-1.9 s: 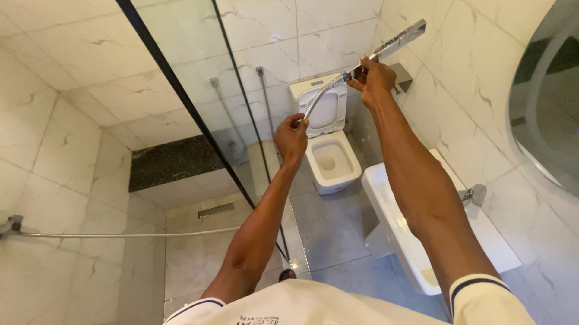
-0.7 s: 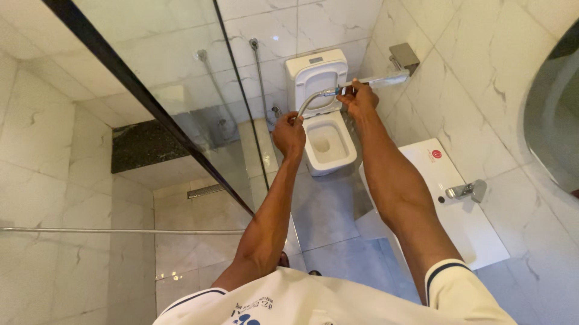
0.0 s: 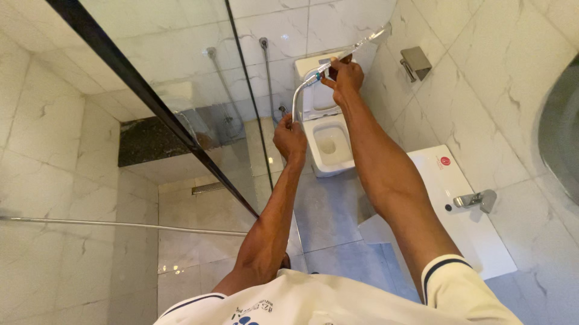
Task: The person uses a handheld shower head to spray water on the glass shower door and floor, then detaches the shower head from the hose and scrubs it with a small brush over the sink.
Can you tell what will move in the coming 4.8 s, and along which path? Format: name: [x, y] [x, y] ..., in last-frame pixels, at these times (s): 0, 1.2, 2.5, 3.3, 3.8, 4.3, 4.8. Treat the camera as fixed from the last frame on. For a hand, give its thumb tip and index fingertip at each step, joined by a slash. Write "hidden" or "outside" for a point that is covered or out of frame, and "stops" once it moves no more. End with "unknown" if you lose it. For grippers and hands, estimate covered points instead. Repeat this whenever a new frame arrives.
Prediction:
chrome handheld shower head: [356, 47] [413, 90] [417, 131] [413, 113] [403, 106] [397, 86] [390, 80]
flexible metal shower hose: [199, 230] [209, 237] [210, 232] [205, 240] [199, 244] stops
left hand: [294, 122]/[291, 117] [329, 142]/[326, 134] [338, 146]/[336, 138] [328, 140]/[324, 132] [319, 142]/[316, 134] [318, 143]/[315, 136] [314, 145]/[310, 139]
right hand: [333, 59]/[341, 62] [386, 93]/[387, 97] [402, 126]/[399, 125] [392, 107]/[390, 110] [380, 102]/[379, 108] [374, 90]/[374, 94] [367, 89]/[370, 92]

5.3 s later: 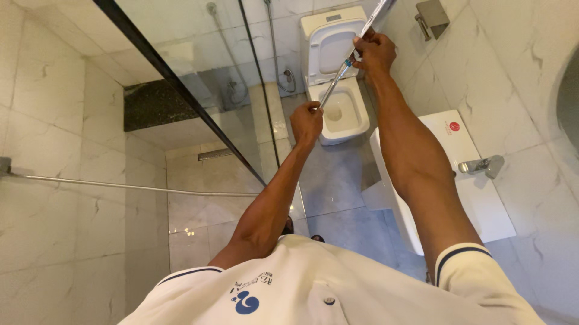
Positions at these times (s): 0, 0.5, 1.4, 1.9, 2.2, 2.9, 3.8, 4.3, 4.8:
chrome handheld shower head: [372, 20] [362, 22] [408, 69] [452, 67] [475, 57] [481, 46] [404, 56] [407, 70] [402, 57]
flexible metal shower hose: [206, 194] [210, 191] [212, 191] [217, 191] [216, 185] [215, 186] [215, 190] [216, 186] [222, 189]
left hand: [321, 109]/[318, 103] [318, 111]/[316, 108] [334, 117]/[332, 113] [359, 92]/[357, 85] [362, 77]/[360, 71] [363, 80]/[361, 74] [341, 132]/[341, 127] [340, 137]/[338, 130] [359, 122]/[354, 113]
right hand: [356, 39]/[364, 39] [343, 47]/[352, 46] [384, 72]/[384, 79] [429, 58]/[428, 63] [446, 48]/[443, 54] [446, 42]/[450, 50] [379, 75]/[393, 77] [379, 80]/[392, 84] [377, 76]/[390, 79]

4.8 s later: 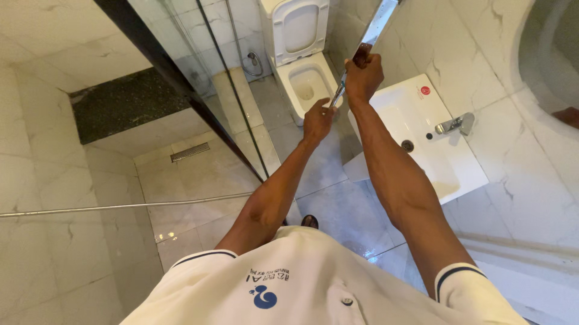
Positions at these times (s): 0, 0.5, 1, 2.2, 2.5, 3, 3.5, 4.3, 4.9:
chrome handheld shower head: [371, 37] [352, 33] [353, 33] [328, 30] [320, 30] [307, 41] [326, 55] [297, 62] [304, 68]
flexible metal shower hose: [199, 200] [202, 195] [202, 189] [197, 183] [193, 184] [195, 188] [205, 188] stops
left hand: [334, 110]/[327, 100] [337, 77]/[333, 65] [336, 76]/[333, 63] [321, 63]/[316, 51] [316, 68]/[308, 56] [307, 78]/[303, 71] [320, 96]/[316, 82] [311, 92]/[300, 83] [315, 98]/[301, 89]
right hand: [347, 60]/[361, 62] [334, 60]/[350, 57] [334, 61]/[349, 58] [318, 60]/[332, 44] [313, 64]/[324, 47] [305, 76]/[311, 59] [319, 90]/[327, 73] [320, 138]/[319, 134] [303, 142]/[305, 132]

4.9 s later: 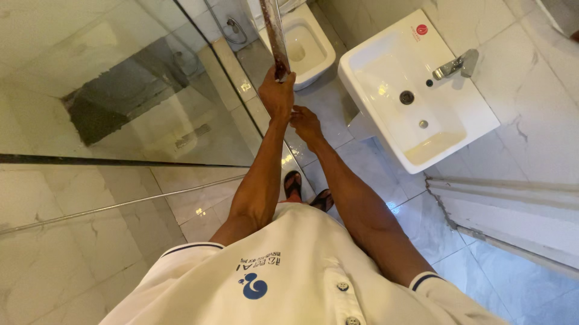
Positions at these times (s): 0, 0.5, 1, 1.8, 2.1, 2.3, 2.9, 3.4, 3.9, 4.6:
chrome handheld shower head: [276, 40] [311, 41] [329, 48] [364, 90] [369, 82] [369, 72] [369, 59] [373, 52] [373, 52] [361, 48]
left hand: [293, 73]/[278, 64] [305, 80]/[298, 75] [306, 77]/[305, 70] [308, 98]/[305, 95] [309, 100]/[307, 99] [309, 100]/[306, 100] [308, 97]/[306, 96] [312, 93]/[310, 93] [313, 95]/[311, 94] [313, 102]/[312, 102]
right hand: [292, 119]/[292, 107] [299, 86]/[307, 67] [306, 77]/[319, 69] [342, 83]/[334, 91] [341, 81]/[338, 89] [337, 76]/[339, 81] [333, 69]/[345, 74] [334, 63]/[350, 66] [334, 65]/[350, 67] [326, 68]/[342, 68]

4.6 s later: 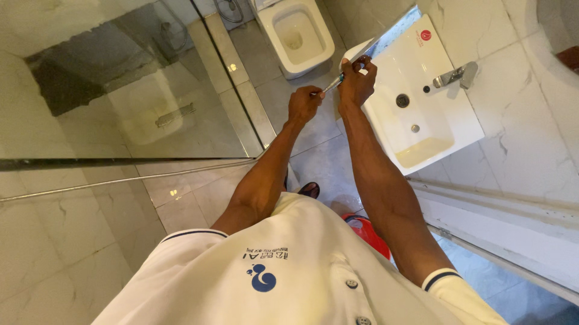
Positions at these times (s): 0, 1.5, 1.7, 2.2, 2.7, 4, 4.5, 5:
chrome handheld shower head: [382, 43] [354, 31] [353, 31] [350, 28] [341, 29] [338, 28] [339, 23] [346, 28]
right hand: [344, 60]/[359, 61] [330, 51]/[348, 51] [328, 50]/[345, 48] [326, 49]/[342, 45] [321, 50]/[337, 41] [320, 50]/[337, 42] [320, 43]/[337, 37] [327, 46]/[342, 43]

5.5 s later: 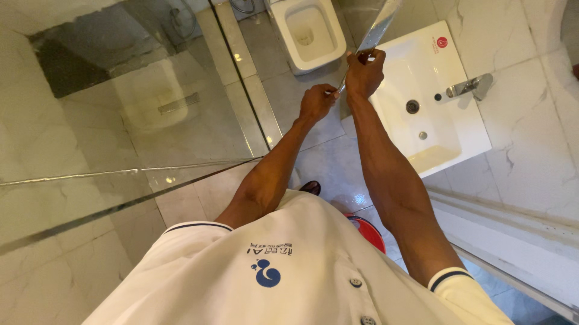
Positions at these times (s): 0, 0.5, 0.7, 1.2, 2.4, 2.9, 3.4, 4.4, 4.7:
chrome handheld shower head: [373, 38] [366, 34] [366, 35] [374, 38] [511, 93] [489, 136] [466, 160] [446, 160] [449, 161]
flexible metal shower hose: [199, 164] [199, 163] [199, 163] [202, 159] [220, 172] [246, 163] [259, 163] [265, 164] [277, 160]
left hand: [339, 94]/[336, 93] [338, 94]/[335, 93] [337, 96]/[335, 95] [343, 99]/[341, 99] [418, 62]/[417, 50] [414, 98]/[411, 88] [406, 121]/[405, 110] [417, 122]/[420, 113] [422, 125]/[423, 115]
right hand: [349, 55]/[365, 55] [344, 53]/[357, 50] [345, 55]/[358, 51] [353, 57]/[365, 56] [482, 69]/[472, 73] [458, 118]/[458, 112] [442, 142]/[447, 138] [434, 141]/[431, 138] [437, 142]/[434, 139]

